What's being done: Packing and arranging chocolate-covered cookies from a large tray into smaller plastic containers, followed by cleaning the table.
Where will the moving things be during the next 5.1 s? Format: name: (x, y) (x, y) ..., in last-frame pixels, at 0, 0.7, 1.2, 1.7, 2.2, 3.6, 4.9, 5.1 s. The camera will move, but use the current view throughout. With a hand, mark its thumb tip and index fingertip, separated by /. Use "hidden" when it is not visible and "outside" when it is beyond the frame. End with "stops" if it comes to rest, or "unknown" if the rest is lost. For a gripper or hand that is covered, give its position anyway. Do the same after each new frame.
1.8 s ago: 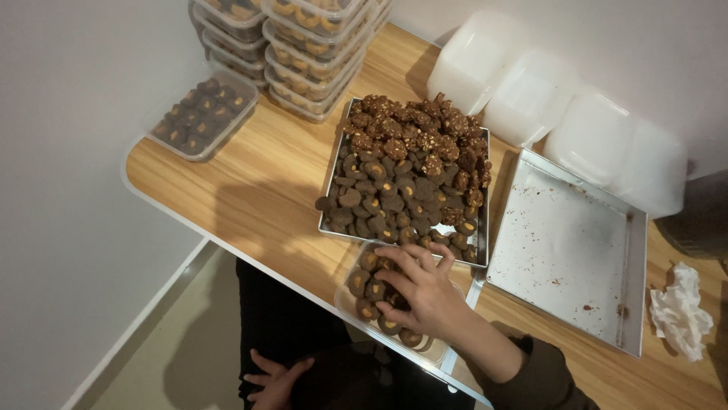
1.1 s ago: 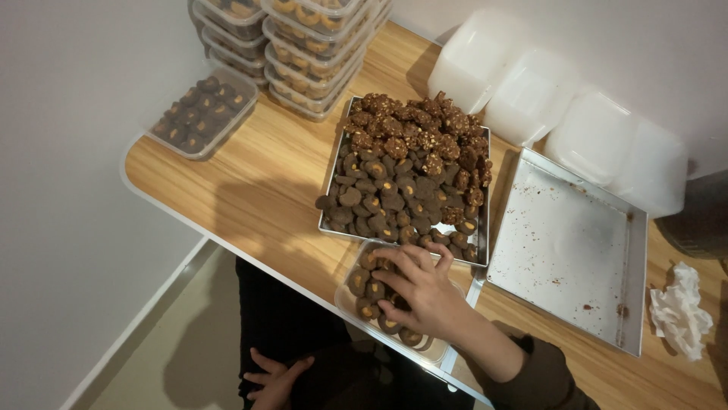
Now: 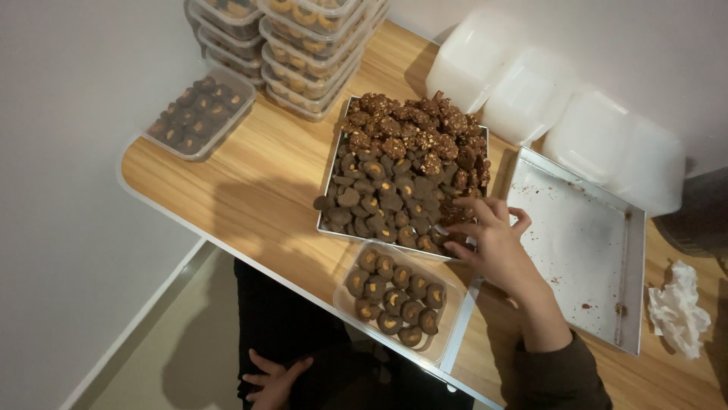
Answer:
round chocolate cookie with nut: (455, 239) (453, 240) (430, 251) (396, 303) (397, 304) (394, 296) stops
left hand: outside/(229, 388) outside/(232, 385) outside/(230, 391) (258, 406)/(231, 387) (263, 396)/(241, 381) outside/(228, 394) (261, 401)/(236, 380) (253, 396)/(263, 367)
right hand: (446, 249)/(446, 234) (439, 249)/(443, 240) (426, 267)/(438, 257) (390, 325)/(410, 312) (400, 326)/(399, 293) (397, 315)/(394, 283) (467, 248)/(468, 228) (478, 242)/(478, 233)

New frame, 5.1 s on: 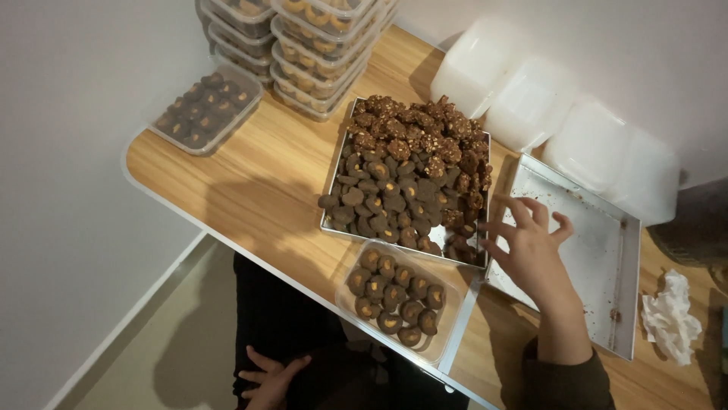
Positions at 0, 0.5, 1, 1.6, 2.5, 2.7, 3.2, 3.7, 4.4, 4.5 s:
round chocolate cookie with nut: (456, 241) (457, 241) (456, 241) (454, 237) (453, 239) (453, 237) (425, 280) (410, 309) stops
left hand: (250, 394)/(260, 365) (266, 391)/(273, 367) (248, 403)/(245, 368) (249, 408)/(229, 379) (249, 405)/(228, 390) (250, 405)/(231, 390) (252, 407)/(228, 396) outside/(230, 384) (251, 408)/(231, 380) outside/(226, 386)
right hand: (480, 245)/(481, 236) (459, 252)/(469, 249) (457, 250)/(469, 248) (453, 249)/(460, 239) (446, 252)/(457, 242) (446, 251)/(460, 240) (425, 294)/(430, 263) (405, 333)/(416, 301) stops

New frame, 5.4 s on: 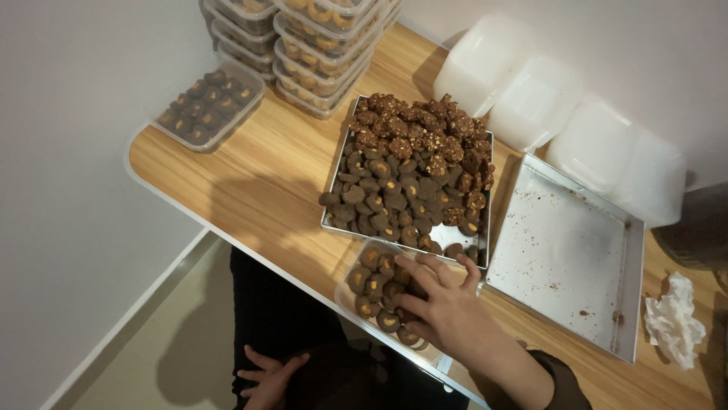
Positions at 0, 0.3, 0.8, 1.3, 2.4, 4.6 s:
left hand: (254, 397)/(241, 371) (252, 403)/(242, 378) (252, 406)/(226, 394) (252, 406)/(224, 393) (253, 406)/(226, 391) (249, 402)/(225, 387)
right hand: (407, 329)/(397, 304) (405, 327)/(398, 305) (394, 326)/(384, 297) (405, 328)/(396, 308) (417, 320)/(415, 297) (456, 240)/(466, 240)

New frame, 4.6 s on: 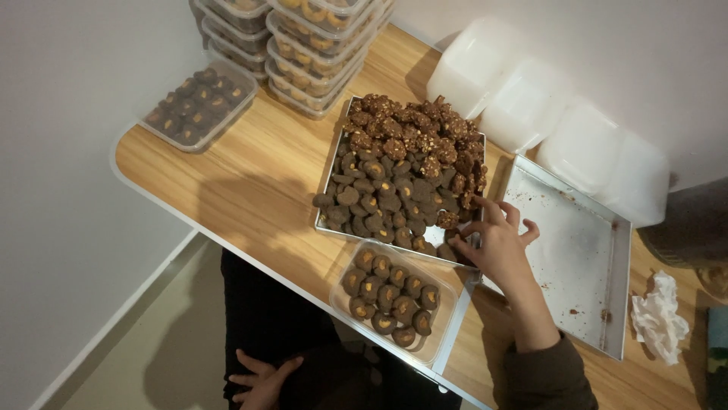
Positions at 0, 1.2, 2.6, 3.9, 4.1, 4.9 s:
round chocolate cookie with nut: (457, 235) (461, 245) (421, 321) stops
left hand: (242, 409)/(218, 394) outside/(219, 390) (236, 409)/(230, 371) (245, 409)/(218, 385) (249, 403)/(219, 388) (248, 399)/(221, 391)
right hand: (452, 243)/(461, 242) (459, 253)/(467, 252) (450, 325)/(419, 316) (430, 325)/(419, 301) (429, 327)/(417, 305) (428, 330)/(413, 304)

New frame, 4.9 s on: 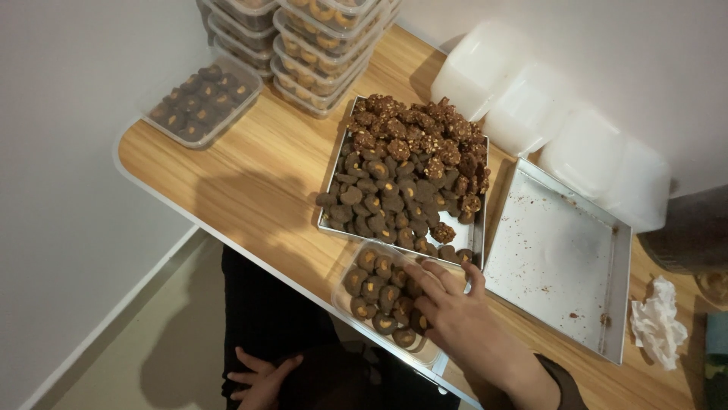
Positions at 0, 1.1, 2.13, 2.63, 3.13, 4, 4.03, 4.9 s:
round chocolate cookie with nut: (447, 253) (447, 253) (446, 252) (443, 257) (362, 310) (365, 309) (365, 309) (359, 304)
left hand: (246, 398)/(219, 389) (250, 403)/(220, 395) (279, 376)/(240, 364) (297, 374)/(263, 354) (253, 406)/(225, 398) (253, 408)/(229, 386) (254, 406)/(225, 389) (258, 405)/(227, 389)
right hand: (430, 332)/(416, 306) (456, 260)/(455, 251) (448, 256)/(453, 254) (444, 263)/(447, 254) (363, 319)/(361, 306) (370, 323)/(367, 306) (368, 324)/(366, 307) (363, 316)/(347, 301)

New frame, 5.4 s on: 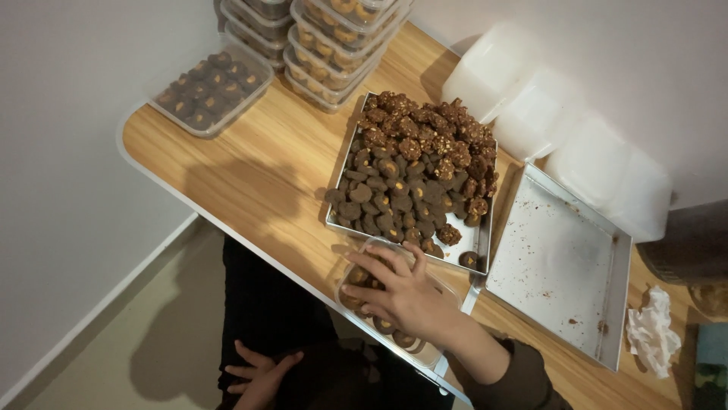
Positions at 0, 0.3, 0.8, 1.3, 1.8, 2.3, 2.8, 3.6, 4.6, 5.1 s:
round chocolate cookie with nut: hidden hidden hidden hidden hidden hidden (454, 222) (452, 225) (395, 316) (389, 314)
left hand: (260, 358)/(238, 359) (284, 342)/(242, 350) (252, 399)/(239, 367) (255, 384)/(226, 377) (271, 360)/(293, 338) (260, 389)/(234, 377) (256, 370)/(279, 358) (281, 357)/(275, 343) (259, 377)/(239, 368) (268, 363)/(293, 345)
right hand: (362, 310)/(343, 291) (383, 301)/(371, 281) (518, 372)/(519, 348) outside/(575, 394) (595, 318)/(590, 289) (520, 253)/(524, 242) (443, 231)/(449, 217) (439, 235)/(447, 219) (400, 335)/(398, 315) (393, 329)/(394, 314)

